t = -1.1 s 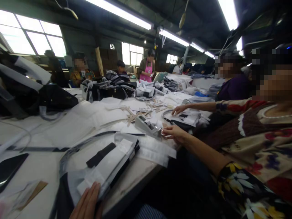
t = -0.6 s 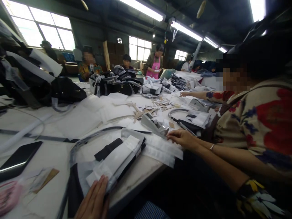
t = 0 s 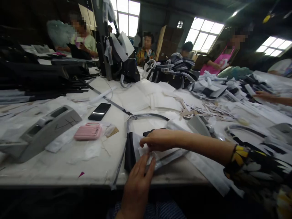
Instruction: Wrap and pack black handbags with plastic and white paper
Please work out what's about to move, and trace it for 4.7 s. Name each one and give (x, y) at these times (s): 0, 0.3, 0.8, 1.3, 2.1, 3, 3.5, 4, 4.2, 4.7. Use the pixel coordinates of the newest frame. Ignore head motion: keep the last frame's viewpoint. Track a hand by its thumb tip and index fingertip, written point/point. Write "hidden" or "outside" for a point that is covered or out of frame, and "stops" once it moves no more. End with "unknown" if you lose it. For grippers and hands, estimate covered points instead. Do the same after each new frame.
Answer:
black handbag wrapped in white paper: (155, 149) (152, 149) (154, 145) (154, 145) (155, 146) (144, 138) (150, 139) stops
left hand: (146, 171)/(154, 158) (144, 171)/(154, 159) (145, 170)/(154, 158) (144, 169)/(154, 158) (144, 170)/(154, 159) (133, 145)/(102, 130) (128, 149)/(120, 134) (106, 116)/(114, 118) (109, 114)/(111, 114) (105, 140)/(104, 141)
right hand: (150, 150)/(141, 148) (146, 149)/(139, 146) (145, 148)/(140, 136) (136, 132)/(139, 132) (141, 136)/(141, 136) (185, 124)/(184, 114) (184, 133)/(179, 124) unknown

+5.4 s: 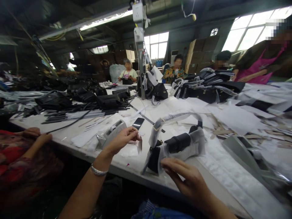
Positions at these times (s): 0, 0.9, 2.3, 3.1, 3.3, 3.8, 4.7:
brown and white hang tag with string: (140, 145) (167, 165) (169, 144) (165, 157) (157, 161) hidden hidden
left hand: (139, 132)/(138, 136) (173, 148)/(174, 132) unknown
right hand: (169, 170)/(160, 163) (171, 169)/(161, 162) (160, 130)/(160, 136) (167, 153)/(166, 152) (160, 158)/(154, 160) (151, 140)/(146, 135) (151, 145)/(149, 129)

